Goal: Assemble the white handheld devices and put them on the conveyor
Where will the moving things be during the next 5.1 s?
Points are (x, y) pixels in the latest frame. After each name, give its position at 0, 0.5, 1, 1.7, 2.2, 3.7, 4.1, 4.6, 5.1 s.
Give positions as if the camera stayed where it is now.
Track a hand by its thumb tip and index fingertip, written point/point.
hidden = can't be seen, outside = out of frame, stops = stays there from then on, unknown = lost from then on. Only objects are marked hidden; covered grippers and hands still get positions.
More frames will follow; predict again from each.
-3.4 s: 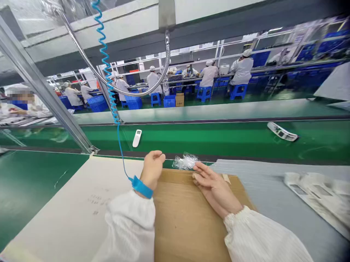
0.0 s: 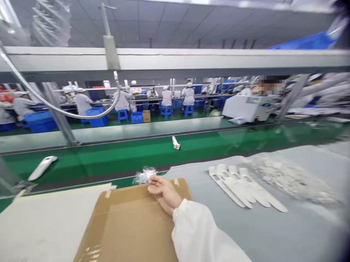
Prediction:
white handheld device body with circuit board: (176, 143) (176, 143) (176, 143) (153, 147) (138, 183) (113, 181) (117, 183) (117, 184) (134, 178)
white front cover with screen window: (225, 188) (225, 188) (225, 188) hidden hidden (225, 184) (196, 172) (132, 184) (137, 184)
right hand: (147, 192)/(149, 179) (147, 192)/(150, 180) (148, 190)/(149, 179) (154, 150)/(156, 147) (149, 167)/(149, 166) (219, 178)/(227, 179) (192, 167)/(195, 166) (142, 181)/(145, 170) (145, 181)/(148, 171)

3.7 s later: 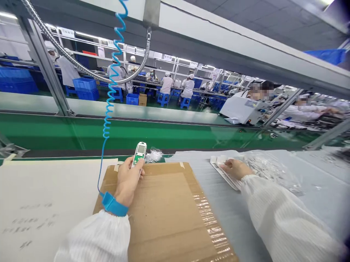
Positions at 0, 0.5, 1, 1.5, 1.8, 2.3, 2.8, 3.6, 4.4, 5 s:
white handheld device body with circuit board: (139, 156) (140, 159) (143, 160) (163, 156) (164, 157) (171, 163) (163, 161) (161, 163) (118, 128) (109, 128)
white front cover with screen window: (224, 172) (205, 158) (154, 162) (163, 162) (164, 161) (170, 166) (163, 164) (160, 163) (118, 128) (109, 128)
left hand: (146, 158)/(143, 160) (149, 161)/(145, 154) (152, 161)/(149, 167) (158, 167)/(156, 158) (158, 167)/(157, 158) (165, 174)/(159, 167) (164, 170)/(159, 157) (154, 162)/(158, 170) (125, 134)/(122, 137) (138, 166)/(139, 165)
right hand: (219, 166)/(227, 168) (202, 154)/(205, 153) (160, 160)/(159, 151) (162, 160)/(161, 152) (164, 158)/(162, 153) (172, 151)/(168, 157) (165, 152)/(159, 159) (174, 149)/(160, 153) (162, 158)/(160, 159) (160, 160)/(159, 159)

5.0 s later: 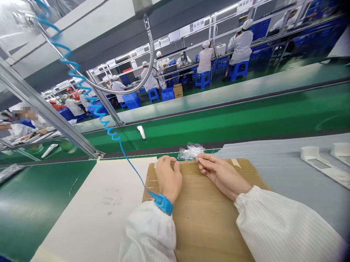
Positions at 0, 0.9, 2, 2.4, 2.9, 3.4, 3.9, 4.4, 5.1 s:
white handheld device body with circuit board: (142, 132) hidden (92, 145) stops
white front cover with screen window: (142, 132) hidden (92, 145) stops
right hand: (197, 158)/(198, 157) (197, 159)/(197, 157) (196, 166)/(198, 157) stops

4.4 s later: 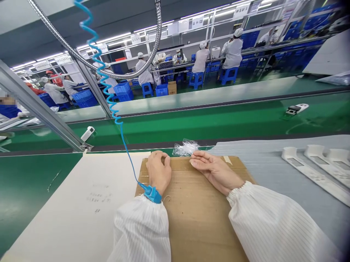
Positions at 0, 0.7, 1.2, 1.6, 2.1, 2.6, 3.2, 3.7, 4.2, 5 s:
white handheld device body with circuit board: (297, 109) (297, 109) (297, 109) (297, 109) (297, 109) (297, 109) (297, 109) (297, 109) (297, 109) (209, 119)
left hand: (165, 158)/(168, 158) (166, 158)/(169, 159) (166, 158)/(169, 159) (166, 159)/(169, 159) (166, 158)/(169, 159) (166, 158)/(169, 158) (166, 158)/(169, 158) (168, 157)/(163, 148) (172, 157)/(163, 146) (172, 154)/(161, 143)
right hand: (191, 162)/(194, 154) (191, 162)/(194, 154) (191, 162)/(194, 154) (191, 161)/(194, 154) (191, 161)/(194, 154) (191, 162)/(194, 154) (191, 162)/(194, 154) (191, 162)/(193, 154) (191, 162)/(193, 154) (205, 122)/(205, 117)

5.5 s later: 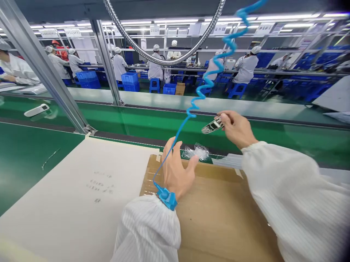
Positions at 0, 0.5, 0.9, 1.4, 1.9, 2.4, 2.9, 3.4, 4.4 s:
white handheld device body with circuit board: (214, 125) (215, 167) (176, 148) (182, 144) (189, 156) (198, 155) (213, 151) (223, 160) (241, 175)
white front cover with screen window: (329, 205) (329, 205) (329, 205) (315, 198) (303, 192) (205, 157) (212, 161) (214, 162) (232, 178)
left hand: (195, 156)/(184, 143) (208, 167)/(210, 175) (177, 148)/(182, 153) (180, 141)/(182, 142) (205, 161)/(199, 155) (201, 161)/(194, 164) (196, 155)/(196, 148) (207, 168)/(204, 156) (230, 188)/(221, 172)
right hand: (220, 117)/(215, 117) (232, 151)/(227, 148) (209, 152)/(210, 157) (266, 164)/(272, 167) (286, 172)/(298, 173) (208, 161)/(209, 149) (218, 162)/(213, 150) (219, 159)/(214, 148) (245, 150)/(221, 156)

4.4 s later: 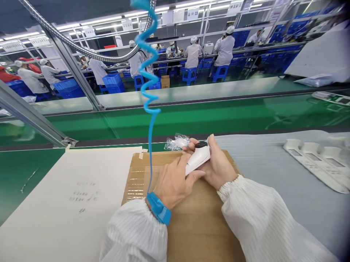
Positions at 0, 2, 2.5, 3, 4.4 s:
white handheld device body with circuit board: (197, 156) hidden (129, 120) (84, 120) (84, 120)
white front cover with screen window: (199, 161) hidden (129, 120) (84, 120) (84, 120)
right hand: (212, 132)/(194, 142) (187, 144)/(181, 142) (188, 147)/(183, 143) (187, 156)/(186, 144) (185, 155)/(186, 146)

